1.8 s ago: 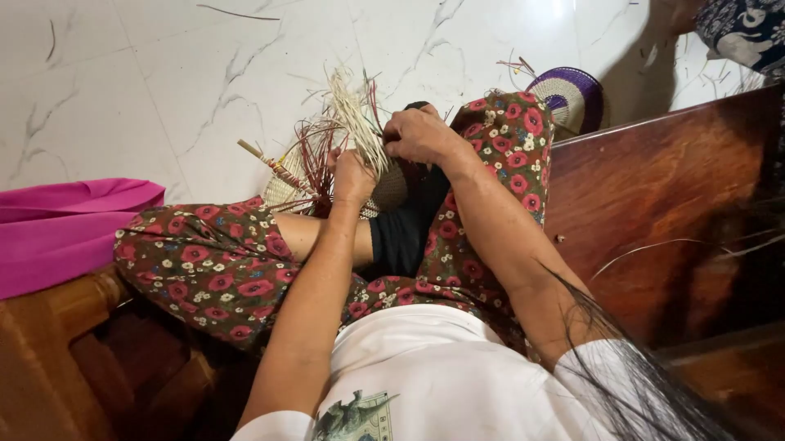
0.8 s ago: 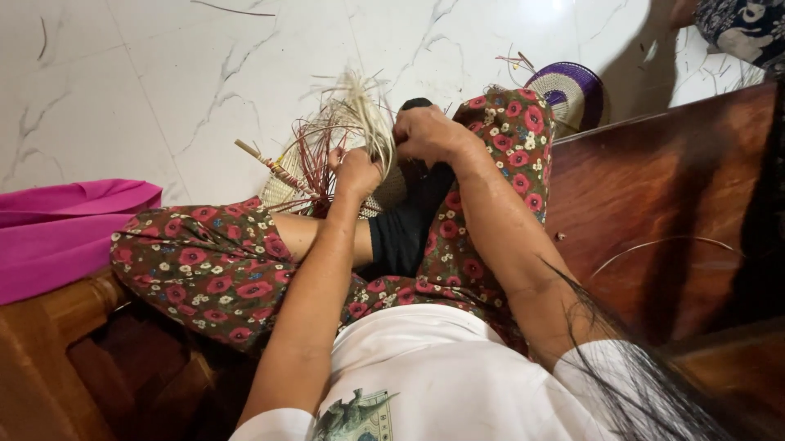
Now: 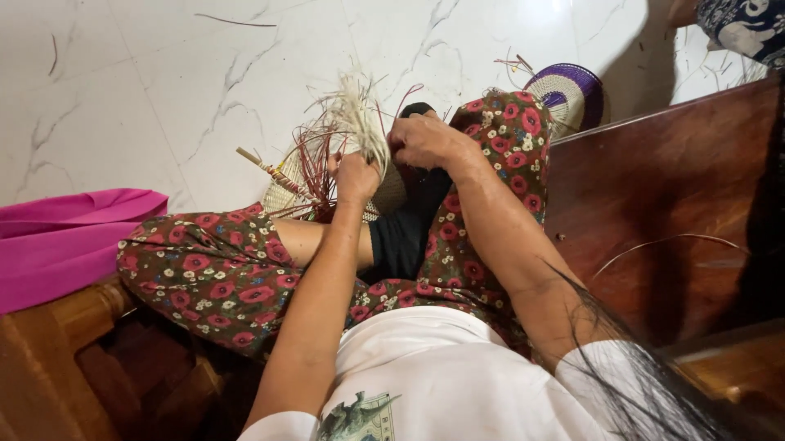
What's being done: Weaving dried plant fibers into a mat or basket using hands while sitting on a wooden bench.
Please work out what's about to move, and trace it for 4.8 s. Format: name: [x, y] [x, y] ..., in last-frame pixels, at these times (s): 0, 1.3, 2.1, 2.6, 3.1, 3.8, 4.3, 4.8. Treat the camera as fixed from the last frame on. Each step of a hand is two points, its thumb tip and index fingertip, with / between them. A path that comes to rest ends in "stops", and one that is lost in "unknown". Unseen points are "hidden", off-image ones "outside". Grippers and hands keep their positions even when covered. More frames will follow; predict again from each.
partly woven straw piece with loose fibers: [380, 165] [382, 167] [380, 168] [378, 171] [370, 189] [378, 190] [393, 187] [396, 185]
left hand: [382, 160]/[378, 166] [379, 151]/[380, 167] [384, 166]/[380, 167] [372, 157]/[370, 137] [374, 130]/[375, 147] [203, 30]/[199, 30] [380, 143]/[374, 115] [377, 145]/[374, 115]
right hand: [393, 159]/[393, 157] [388, 141]/[387, 142] [389, 147]/[380, 146] [362, 169]/[375, 160] [381, 158]/[357, 162] [527, 288]/[526, 303] [424, 158]/[423, 159] [387, 141]/[390, 141]

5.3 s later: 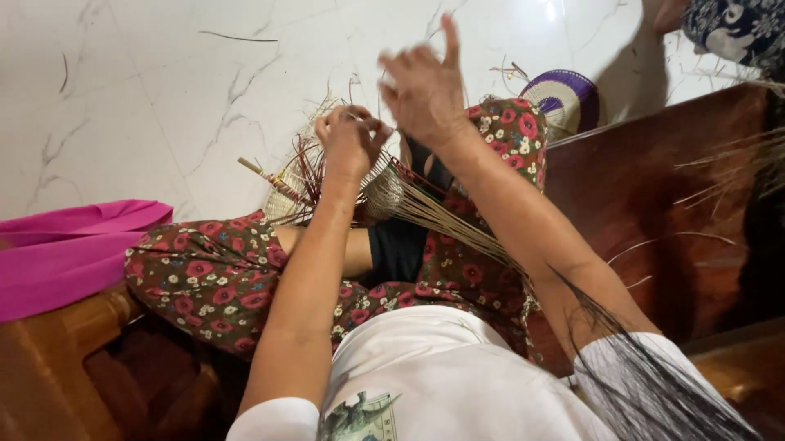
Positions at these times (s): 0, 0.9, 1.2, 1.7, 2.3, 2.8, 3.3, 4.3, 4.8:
left hand: [394, 135]/[389, 138] [397, 137]/[391, 140] [400, 129]/[380, 155] [381, 144]/[368, 148] [397, 134]/[396, 155] [396, 128]/[376, 152] [380, 150]/[367, 157] [382, 132]/[366, 147] [400, 136]/[396, 147]
right hand: [378, 82]/[383, 76] [397, 148]/[396, 151] [392, 147]/[397, 151] [390, 158]/[388, 159] [388, 157]/[382, 153] [389, 143]/[390, 144] [386, 154]/[386, 154] [379, 152]/[388, 154] [379, 151]/[379, 153]

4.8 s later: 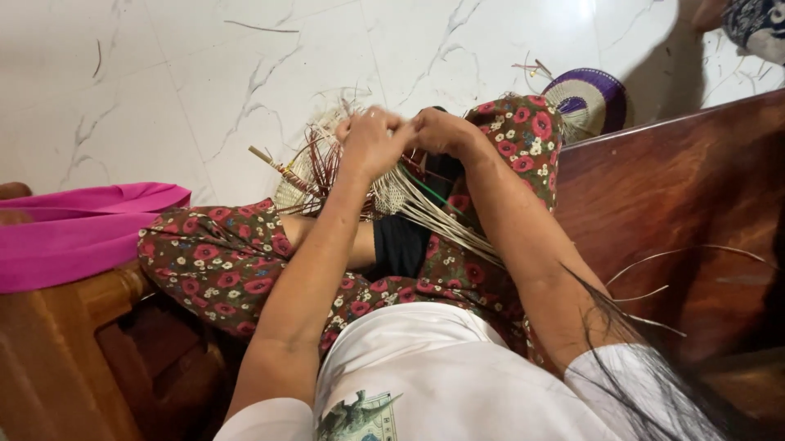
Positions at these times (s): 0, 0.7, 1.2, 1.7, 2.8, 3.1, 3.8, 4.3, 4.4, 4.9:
left hand: [417, 130]/[413, 141] [399, 121]/[382, 140] [406, 129]/[406, 138] [411, 116]/[389, 150] [340, 144]/[320, 133] [393, 165]/[385, 168] [366, 182]/[357, 185] [362, 186]/[363, 188] stops
right hand: [395, 144]/[395, 146] [395, 142]/[403, 146] [400, 148]/[403, 151] [400, 140]/[408, 145] [395, 161]/[395, 158] [395, 160]/[396, 160] [389, 165]/[391, 161] [387, 171]/[390, 162] [387, 171]/[391, 164] [393, 168]/[392, 165]

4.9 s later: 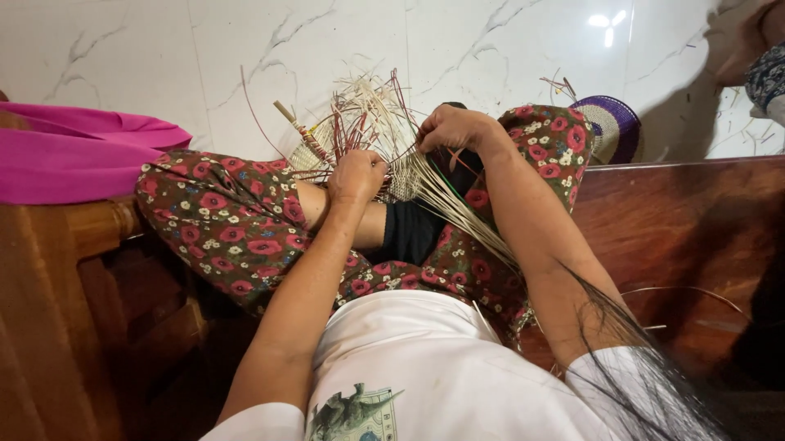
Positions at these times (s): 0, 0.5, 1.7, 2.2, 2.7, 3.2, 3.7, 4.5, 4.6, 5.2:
left hand: [384, 164]/[387, 166] [379, 163]/[392, 164] [371, 146]/[367, 147] [277, 165]/[272, 164] [145, 158]/[152, 151] [219, 287]/[225, 279] [335, 158]/[340, 148] [382, 154]/[384, 153] [380, 157]/[384, 155] [395, 158]/[388, 142]
right hand: [417, 154]/[416, 151] [417, 146]/[416, 142] [419, 138]/[421, 136] [424, 138]/[425, 137] [426, 135]/[426, 136] [425, 137]/[423, 134] [426, 159]/[410, 140] [397, 150]/[408, 153] [397, 147]/[406, 155] [388, 142]/[400, 138]

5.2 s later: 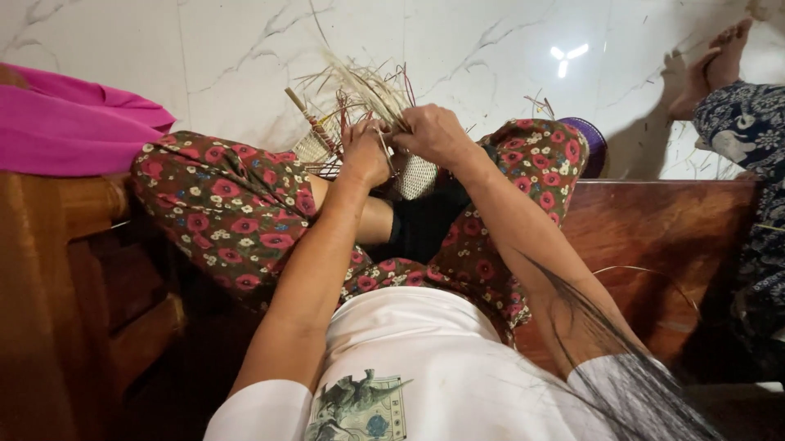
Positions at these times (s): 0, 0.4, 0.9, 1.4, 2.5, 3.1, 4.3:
right hand: [396, 143]/[408, 140] [399, 153]/[411, 152] [411, 149]/[417, 145] [404, 150]/[415, 148] [404, 145]/[412, 144] [403, 154]/[416, 153] [403, 144]/[417, 144]

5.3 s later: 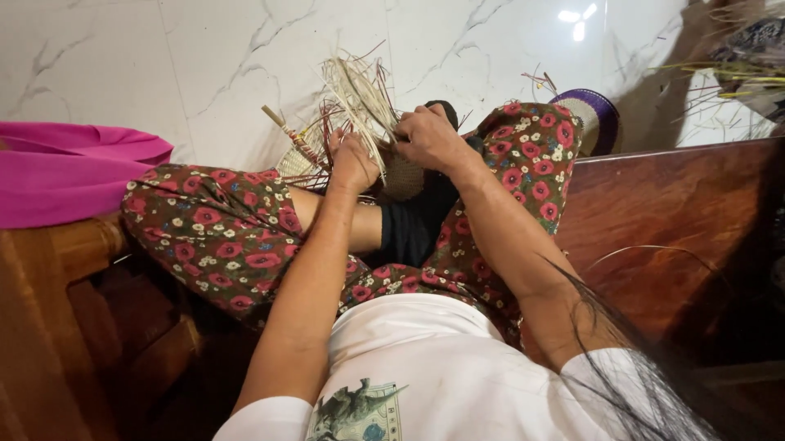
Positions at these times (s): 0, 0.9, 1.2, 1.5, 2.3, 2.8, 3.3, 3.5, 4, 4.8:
left hand: [381, 149]/[372, 157] [366, 135]/[368, 151] [361, 138]/[370, 150] [385, 154]/[379, 158] [385, 155]/[377, 161] [401, 152]/[386, 154] [392, 144]/[376, 145] [393, 148]/[382, 146] [388, 144]/[390, 145] [396, 150]/[395, 154]
right hand: [397, 151]/[406, 148] [400, 153]/[408, 149] [403, 145]/[411, 140] [403, 146]/[409, 144] [401, 142]/[406, 142] [397, 136]/[401, 134] [414, 150]/[417, 150] [406, 138]/[408, 135] [412, 148]/[413, 145] [413, 142]/[417, 141]

